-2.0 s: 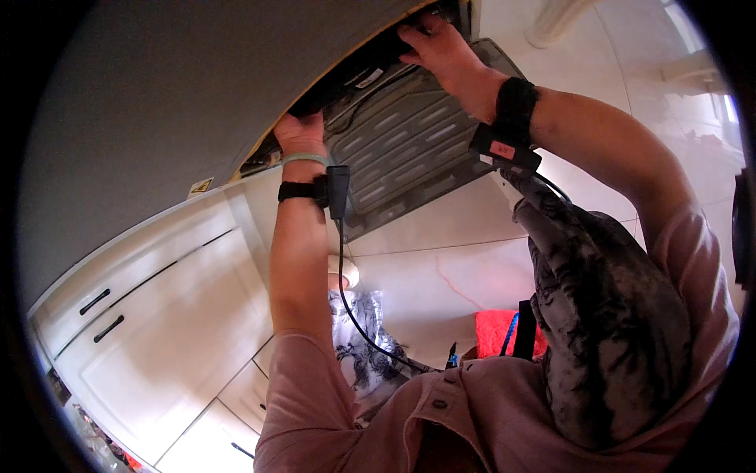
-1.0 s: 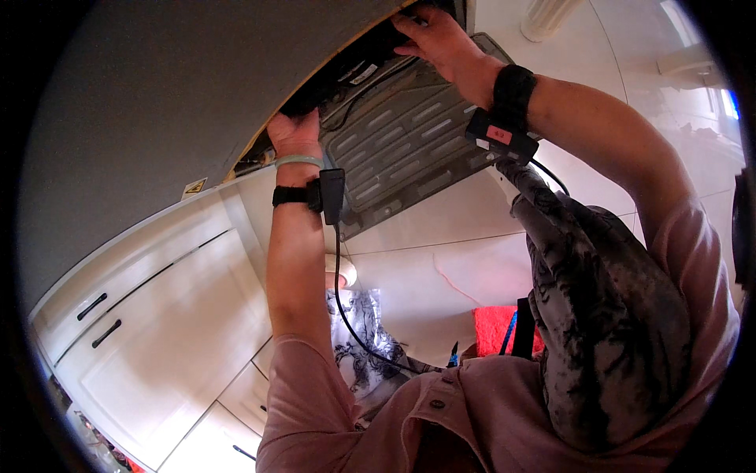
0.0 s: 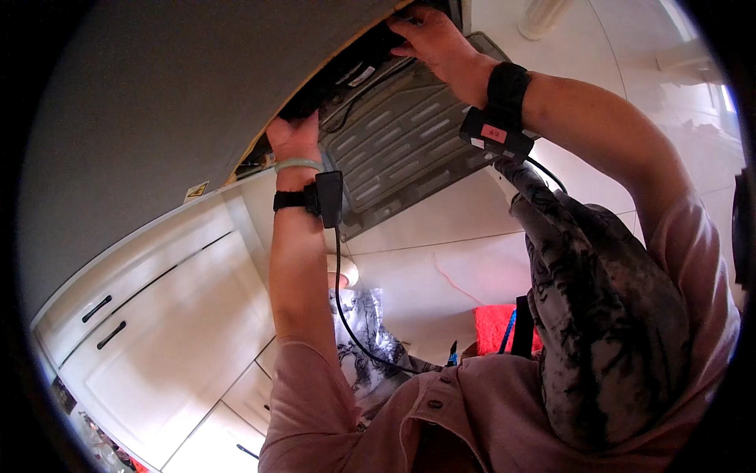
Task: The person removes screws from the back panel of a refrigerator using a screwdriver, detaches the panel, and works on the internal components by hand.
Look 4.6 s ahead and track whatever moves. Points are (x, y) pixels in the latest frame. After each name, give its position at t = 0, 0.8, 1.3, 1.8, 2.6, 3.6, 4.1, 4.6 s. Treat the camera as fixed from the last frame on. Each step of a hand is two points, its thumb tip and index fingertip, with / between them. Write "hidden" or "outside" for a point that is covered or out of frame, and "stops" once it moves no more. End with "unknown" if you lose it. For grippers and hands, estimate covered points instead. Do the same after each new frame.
black plastic drip tray: (343, 65) (345, 65) (344, 66) (344, 67) (276, 103) stops
left hand: (265, 93)/(277, 78) (269, 93)/(280, 78) (273, 100)/(281, 87) (275, 101)/(282, 90) (340, 232)/(347, 226) (368, 218)/(365, 215) (380, 219)/(372, 217) (353, 221)/(349, 217)
right hand: (381, 20)/(383, 14) (387, 22)/(389, 13) (387, 34)/(389, 24) (385, 32)/(385, 26) (535, 67)/(526, 60) (481, 146)/(446, 130) stops

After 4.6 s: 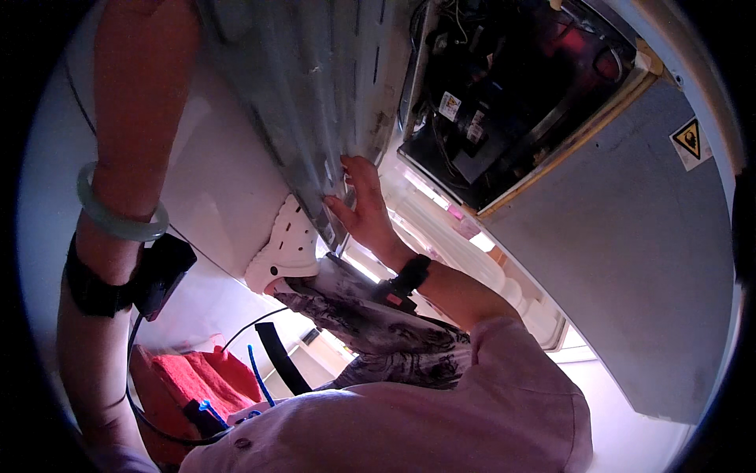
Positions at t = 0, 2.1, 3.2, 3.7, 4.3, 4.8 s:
right hand: (330, 199)/(344, 160) (459, 164)/(474, 138) (441, 106)/(471, 81) (424, 161)/(439, 127) (432, 193)/(429, 182) (439, 166)/(429, 156)

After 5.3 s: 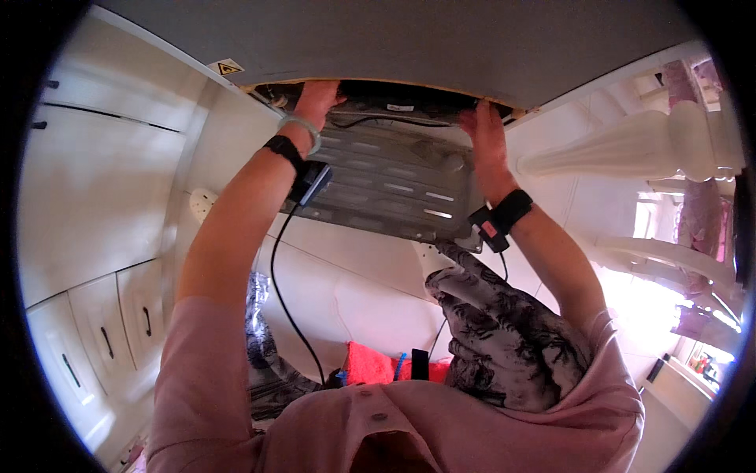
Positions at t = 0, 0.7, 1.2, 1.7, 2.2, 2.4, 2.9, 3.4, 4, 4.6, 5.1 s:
left hand: (340, 70)/(341, 67) (346, 88)/(344, 67) (342, 99)/(338, 70) (350, 91)/(340, 62) (339, 96)/(335, 68) (337, 97)/(338, 67) (337, 95)/(333, 65) (339, 96)/(336, 64) (336, 91)/(337, 61) (336, 92)/(334, 65) (335, 86)/(337, 80)
right hand: (480, 102)/(470, 103) (469, 94)/(464, 99) (445, 98)/(454, 91) (466, 94)/(459, 89) (445, 116)/(463, 97) (450, 130)/(467, 110) (440, 118)/(463, 111) (430, 114)/(461, 109) (435, 111)/(463, 106) (432, 117)/(463, 106) (462, 94)/(464, 87)

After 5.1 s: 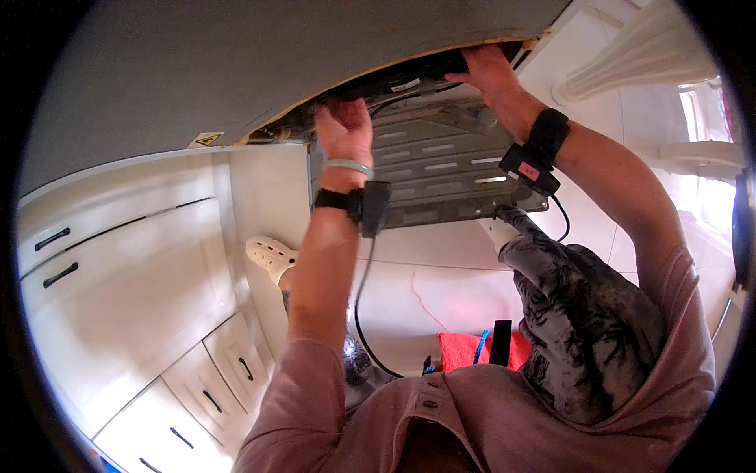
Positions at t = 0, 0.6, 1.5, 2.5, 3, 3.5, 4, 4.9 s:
left hand: (329, 95)/(328, 89) (396, 94)/(388, 93) (420, 89)/(410, 84) (392, 67)/(402, 69) (342, 99)/(346, 99) (320, 77)/(329, 72) (320, 76)/(324, 72) (337, 85)/(334, 76)
right hand: (459, 45)/(458, 36) (447, 44)/(451, 30) (445, 56)/(446, 37) (439, 71)/(450, 52) (448, 49)/(449, 34) (450, 48)/(452, 36) (447, 52)/(446, 39) (467, 93)/(456, 78)

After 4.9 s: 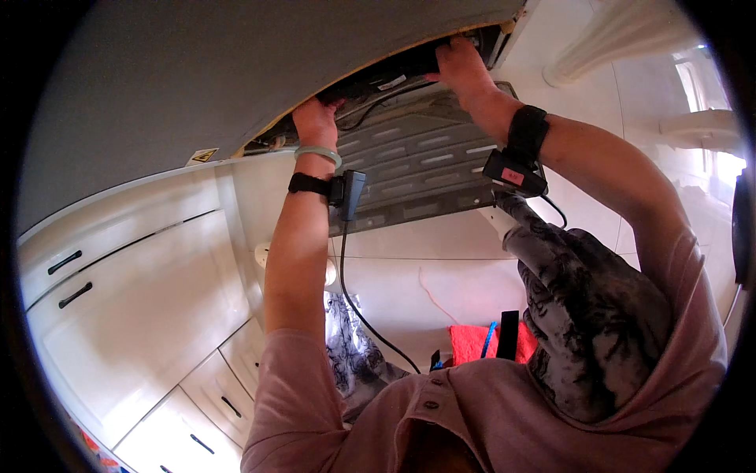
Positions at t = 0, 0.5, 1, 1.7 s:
left hand: (325, 89)/(322, 80) (311, 83)/(313, 77) (303, 80)/(308, 76) (326, 94)/(316, 80)
right hand: (456, 83)/(443, 69) (424, 43)/(425, 31) (434, 37)/(428, 28) (429, 84)/(444, 59)

